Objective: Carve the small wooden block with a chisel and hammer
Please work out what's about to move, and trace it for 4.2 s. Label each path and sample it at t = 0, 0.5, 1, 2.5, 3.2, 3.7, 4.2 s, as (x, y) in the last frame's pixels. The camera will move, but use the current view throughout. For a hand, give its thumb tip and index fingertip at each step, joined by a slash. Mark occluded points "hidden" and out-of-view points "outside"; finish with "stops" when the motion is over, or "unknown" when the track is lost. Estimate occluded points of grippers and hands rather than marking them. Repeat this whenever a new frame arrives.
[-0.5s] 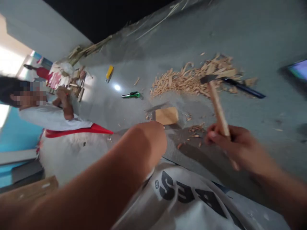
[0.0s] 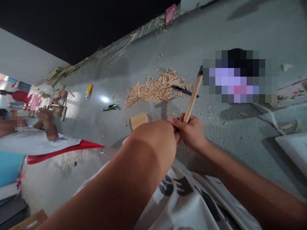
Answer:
wooden-handled hammer: (192, 102) (166, 97) (90, 144) (137, 117) (149, 116) (181, 96) (178, 78)
thin chisel: hidden (95, 129) (79, 144) (128, 107) (123, 120) (121, 113) (118, 111)
right hand: (166, 118)/(178, 125) (158, 129)/(171, 129) (124, 173)/(128, 146) (157, 85)/(151, 82) (155, 126)/(155, 124) (167, 114)/(173, 117) (158, 104)/(173, 107)

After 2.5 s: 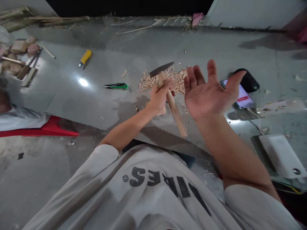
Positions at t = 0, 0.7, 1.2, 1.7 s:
wooden-handled hammer: (170, 99) (170, 104) (206, 91) (234, 67)
thin chisel: (162, 86) (159, 98) (154, 90) (148, 88)
left hand: (170, 69)/(168, 88) (165, 84)/(165, 97) (148, 76)/(152, 95) (154, 70)/(151, 92)
right hand: (240, 63)/(208, 63) (178, 114)/(175, 113) (189, 105)/(192, 110) (202, 89)/(204, 98)

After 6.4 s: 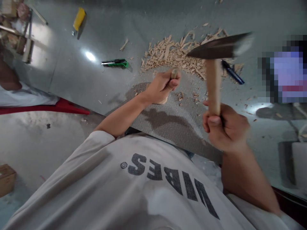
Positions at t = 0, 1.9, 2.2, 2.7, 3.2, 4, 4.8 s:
wooden-handled hammer: (214, 80) (199, 95) (209, 90) (197, 89) (197, 89) (208, 86) (255, 65)
left hand: (174, 81)/(172, 86) (182, 85)/(172, 89) (178, 82)/(170, 87) (180, 84)/(169, 89) (182, 85)/(171, 90) (182, 82)/(170, 87) (180, 79)/(168, 88)
right hand: (205, 115)/(199, 107) (209, 120)/(200, 110) (218, 118)/(207, 107) (212, 114)/(201, 108) (211, 113)/(200, 108) (223, 115)/(207, 111) (248, 108)/(220, 103)

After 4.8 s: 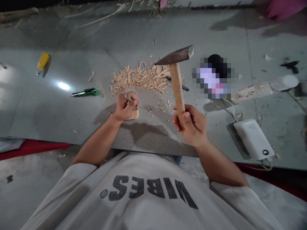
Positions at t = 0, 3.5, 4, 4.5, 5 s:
wooden-handled hammer: (177, 84) (171, 80) (167, 85) (167, 85) (158, 92)
thin chisel: (131, 101) (132, 103) (133, 106) (122, 101) (126, 104)
left hand: (137, 100)/(134, 106) (124, 100)/(136, 108) (119, 86)/(128, 103) (95, 85)/(116, 100) (98, 94)/(119, 102)
right hand: (183, 112)/(172, 110) (175, 102)/(170, 106) (173, 103)/(169, 107) (174, 104)/(170, 107) (168, 109)/(166, 111)

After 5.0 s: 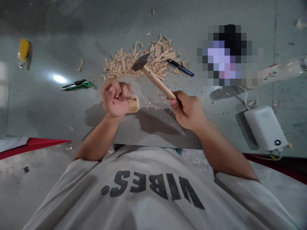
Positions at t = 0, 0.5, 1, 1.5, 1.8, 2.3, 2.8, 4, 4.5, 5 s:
wooden-handled hammer: (156, 80) (152, 83) (153, 82) (145, 92) (154, 82) (157, 77) (162, 70) (129, 82) (138, 81) (134, 86)
thin chisel: (120, 96) (120, 97) (121, 98) (115, 94) (120, 94) (122, 95) (122, 89) (120, 86) stops
left hand: (84, 87)/(113, 95) (100, 86)/(116, 97) (94, 79)/(117, 96) (76, 78)/(107, 94) (95, 72)/(117, 93) (109, 73)/(121, 95) (116, 65)/(122, 88) (129, 69)/(124, 85) (130, 69)/(124, 85) (127, 69)/(122, 85)
right hand: (168, 100)/(166, 102) (165, 101)/(166, 104) (163, 101)/(170, 106) (159, 109)/(161, 115) (166, 101)/(165, 109) (169, 99)/(167, 107) (174, 97)/(169, 103) (166, 110)/(164, 109) (168, 107)/(165, 107) (166, 107)/(164, 110)

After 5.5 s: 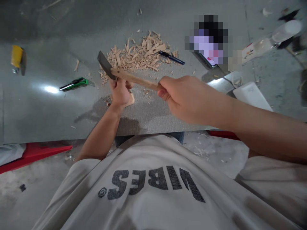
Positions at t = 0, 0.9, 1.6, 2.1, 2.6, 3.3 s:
wooden-handled hammer: (130, 78) (125, 65) (109, 46) (117, 61) (138, 58) (159, 54)
left hand: (120, 63)/(119, 82) (134, 66)/(121, 83) (138, 67)/(121, 83) (139, 70)/(122, 82) (131, 67)/(116, 81) (133, 73)/(115, 88)
right hand: (162, 91)/(161, 95) (163, 89)/(160, 90) (164, 87)/(159, 85) (162, 85)/(158, 83) unknown

